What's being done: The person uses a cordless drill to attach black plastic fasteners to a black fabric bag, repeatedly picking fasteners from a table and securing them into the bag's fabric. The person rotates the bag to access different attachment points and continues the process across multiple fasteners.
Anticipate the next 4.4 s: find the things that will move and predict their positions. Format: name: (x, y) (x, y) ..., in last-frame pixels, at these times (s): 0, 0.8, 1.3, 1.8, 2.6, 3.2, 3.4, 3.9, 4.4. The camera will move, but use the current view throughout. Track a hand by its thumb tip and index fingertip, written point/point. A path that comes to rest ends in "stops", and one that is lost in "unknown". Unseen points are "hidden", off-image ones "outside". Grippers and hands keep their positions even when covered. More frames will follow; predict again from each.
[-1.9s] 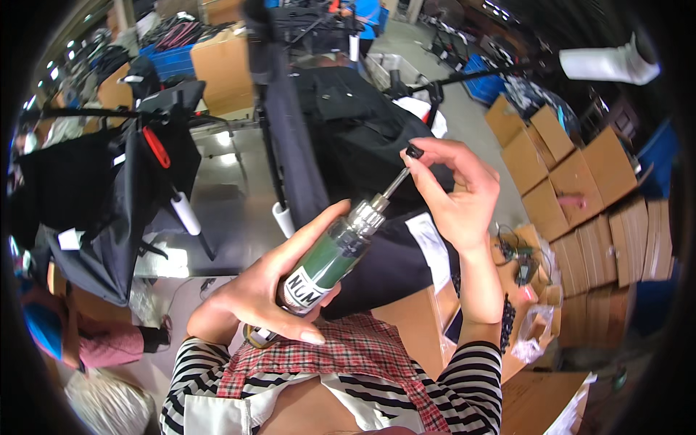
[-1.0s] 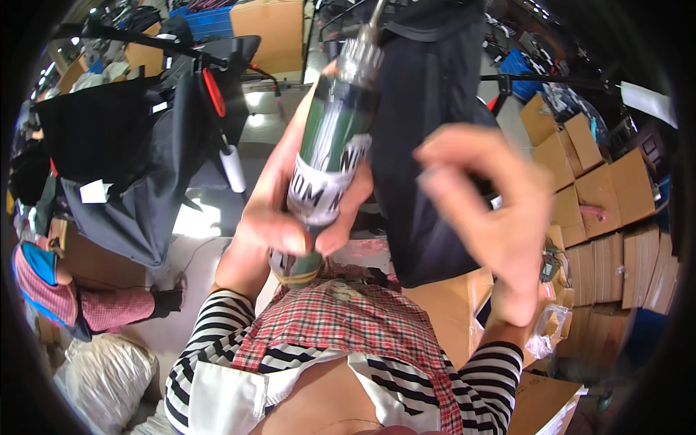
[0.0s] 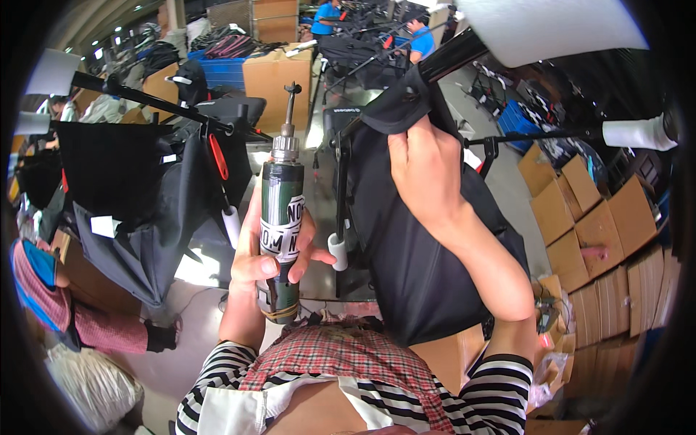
green cordless drill: (283, 217) (307, 174) (331, 150) (329, 238) (373, 249) (310, 332) (333, 323) (416, 281) (427, 280)
stroller frame with black fabric bag: (424, 217) (422, 208) (420, 201) (410, 206) (417, 203) (406, 213) (393, 205) (395, 199) (400, 200)
black plastic fastener: (293, 88) (297, 28) (317, 11) (344, 107) (382, 120) hidden hidden hidden hidden
left hand: (274, 265)/(281, 161) (320, 210)/(291, 120) (368, 177)/(290, 84) (368, 293)/(310, 174) (402, 280)/(364, 184) (352, 332)/(360, 324) (398, 306)/(399, 308) (428, 269)/(422, 261) (438, 271)/(432, 259)
right hand: (394, 130)/(400, 104) (377, 122)/(392, 118) (427, 133)/(454, 86) (387, 125)/(380, 99) (395, 121)/(381, 94) (522, 212)/(500, 220) (534, 214)/(508, 219) (380, 266)/(374, 258) (382, 267)/(372, 263)

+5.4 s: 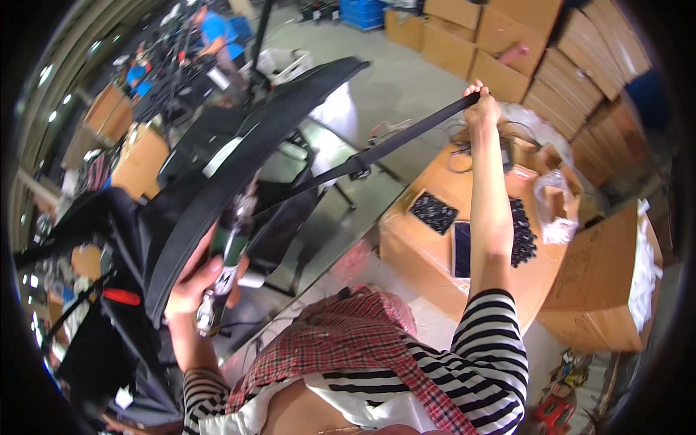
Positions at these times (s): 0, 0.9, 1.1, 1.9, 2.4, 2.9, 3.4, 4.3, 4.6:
green cordless drill: (226, 261) (224, 248) (225, 252) (238, 267) (265, 353) (275, 393) (249, 364) (258, 307) (259, 318)
stroller frame with black fabric bag: (228, 174) (209, 172) (209, 171) (225, 174) (252, 202) (173, 306) (131, 357) (125, 352) (125, 352)
stroller frame with black fabric bag: hidden hidden hidden hidden hidden (138, 139) (138, 139) (170, 131) (191, 159)
left hand: (216, 263)/(227, 210) (214, 259)/(217, 199) (217, 262)/(223, 200) (234, 268)/(243, 229) (290, 319)/(292, 295) (253, 368)/(261, 365) (239, 356)/(242, 345) (255, 302)/(260, 299) (261, 311)/(263, 296)
right hand: (485, 87)/(475, 82) (261, 152)/(271, 152) (279, 143)/(287, 140) (304, 146)/(310, 133) (346, 109)/(348, 116) (210, 192)/(205, 204) (160, 291)/(171, 294) (197, 134)/(210, 131) (176, 211)/(189, 203)

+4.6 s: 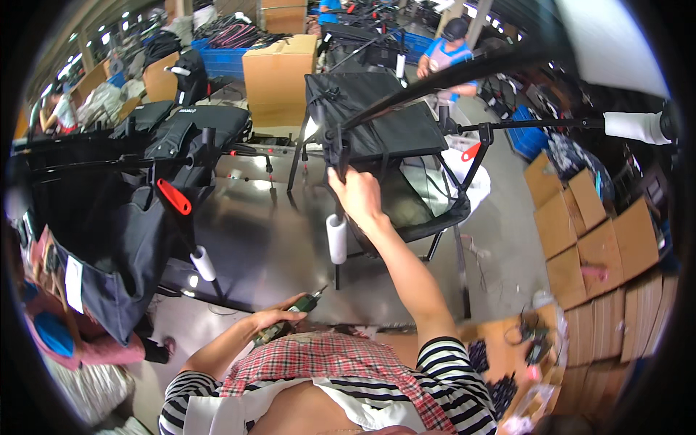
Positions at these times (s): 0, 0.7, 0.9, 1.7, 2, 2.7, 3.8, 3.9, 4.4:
green cordless drill: (288, 314) (317, 357) (329, 361) (340, 360) (299, 346) (252, 305) (279, 229) (276, 234) (250, 257)
stroller frame with black fabric bag: (386, 152) (388, 192) (388, 192) (388, 192) (388, 192) (388, 192) (388, 192) (409, 185) (419, 146)
black plastic fastener: hidden hidden hidden (429, 270) (358, 250) (311, 237) (304, 148) (295, 143) (231, 156)
left hand: (303, 316)/(305, 297) (326, 369)/(334, 340) (337, 376)/(337, 345) (349, 393)/(359, 314) (313, 383)/(313, 292) (221, 338)/(286, 268) (269, 254)/(299, 191) (273, 257)/(290, 188) (257, 291)/(249, 202)
right hand: (329, 174)/(343, 180) (444, 329)/(454, 317) (483, 347)/(487, 341) (427, 277)/(432, 264) (358, 259)/(355, 244) (339, 235)/(340, 209) (385, 268)/(364, 259) (340, 128)/(340, 120) (431, 56)/outside

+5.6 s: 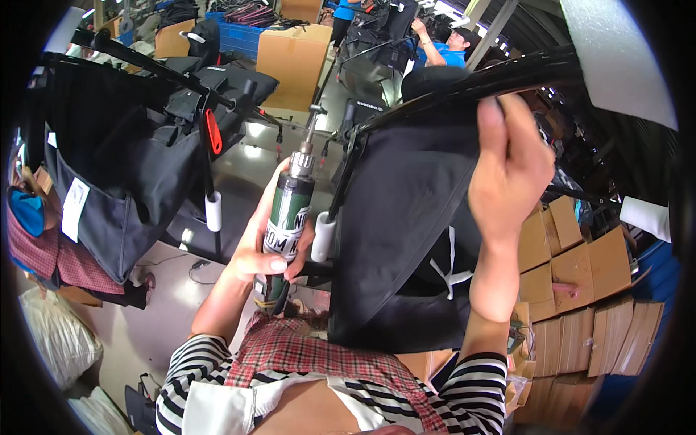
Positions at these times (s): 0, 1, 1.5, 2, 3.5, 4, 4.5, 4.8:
green cordless drill: (286, 223) (330, 247) (349, 258) (365, 267) (393, 310) (382, 307) (381, 305) (358, 304)
stroller frame with black fabric bag: (408, 217) (419, 223) (430, 223) (429, 225) (423, 228) stops
black plastic fastener: (318, 109) (432, 107) (440, 109) (437, 109) hidden hidden hidden hidden
black plastic fastener: hidden hidden hidden hidden hidden (478, 212) (484, 225) (481, 230)
left hand: (285, 263)/(286, 160) (320, 328)/(360, 166) (357, 328)/(364, 171) (385, 326)/(378, 175) (396, 350)/(439, 258) (384, 373)/(411, 247) (373, 371)/(409, 243) (330, 375)/(392, 236)
right hand: (473, 103)/(476, 80) (456, 114)/(442, 70) (452, 114)/(442, 80) (450, 112)/(440, 76) (501, 276)/(499, 270) (477, 219)/(481, 206) (479, 232)/(491, 219) (476, 243)/(490, 228)

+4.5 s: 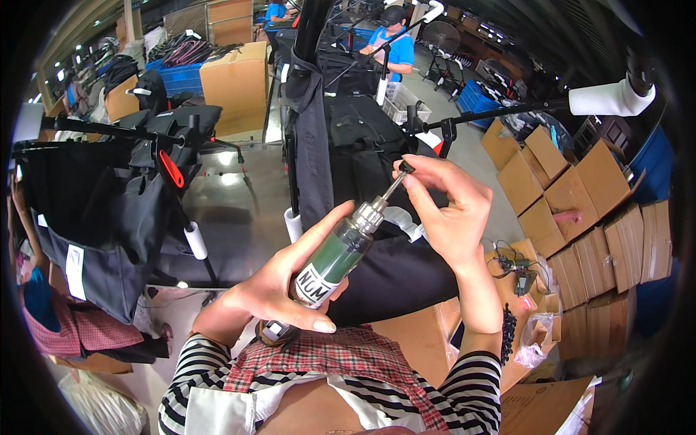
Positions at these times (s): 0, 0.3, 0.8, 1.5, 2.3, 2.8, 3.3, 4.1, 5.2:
green cordless drill: (326, 269) (301, 271) (195, 206) (224, 195) (228, 162) (255, 130) (254, 146) (284, 220) (270, 298)
stroller frame with black fabric bag: (364, 190) (364, 190) (357, 197) (371, 180) (368, 183) (371, 190) (367, 187) (360, 186) (374, 205)
black plastic fastener: (407, 167) (389, 169) (196, 64) (228, 77) (221, 34) (243, 9) (239, 20) (302, 104) hidden
left hand: (334, 333)/(343, 208) (290, 341)/(322, 205) (182, 246)/(200, 137) (222, 225)/(220, 137) (232, 182)/(219, 107) (281, 144)/(226, 72) (288, 169)/(225, 88) (307, 260)/(274, 161) (280, 308)/(286, 274)
right hand: (406, 176)/(409, 158) (394, 184)/(392, 163) (276, 208)/(264, 189) (320, 103)/(317, 86) (310, 99)/(312, 82) (316, 114)/(323, 107) (304, 102)/(303, 78) (318, 106)/(304, 85) (466, 201)/(472, 194)

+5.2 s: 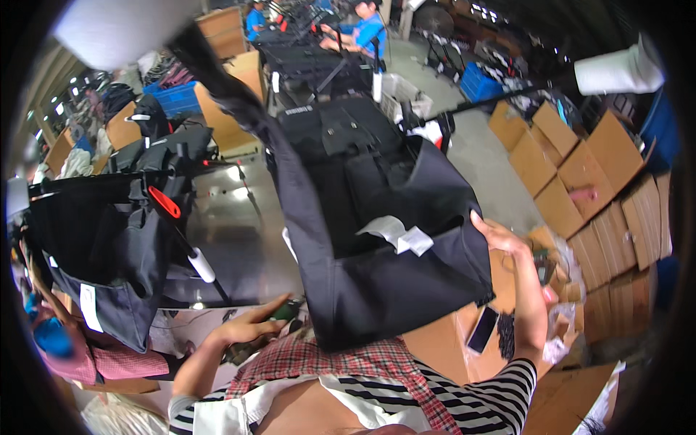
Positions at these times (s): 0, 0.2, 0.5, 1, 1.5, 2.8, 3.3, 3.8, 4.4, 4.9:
green cordless drill: (274, 320) (280, 331) (358, 264) (354, 273) (372, 240) (381, 217) (382, 221) (306, 323) (270, 368) (255, 327)
stroller frame with black fabric bag: (375, 212) (369, 212) (378, 196) (360, 187) (378, 158) (389, 146) (383, 150) (360, 201) (273, 214) (134, 236)
left hand: (284, 330)/(289, 295) (329, 324)/(340, 309) (371, 260)/(384, 227) (370, 260)/(386, 224) (378, 241)/(405, 198) (391, 216)/(406, 166) (391, 223)/(408, 176) (348, 277)/(358, 254) (283, 342)/(286, 338) (266, 306)/(262, 293)
right hand: (471, 201)/(478, 190) (504, 196)/(479, 206) (411, 258)/(402, 254) (357, 260)/(349, 259) (576, 301)/(574, 302) (432, 166)/(438, 172) (444, 168)/(462, 165) (514, 216)/(518, 219) (356, 161)/(344, 161) (202, 199)/(203, 211)

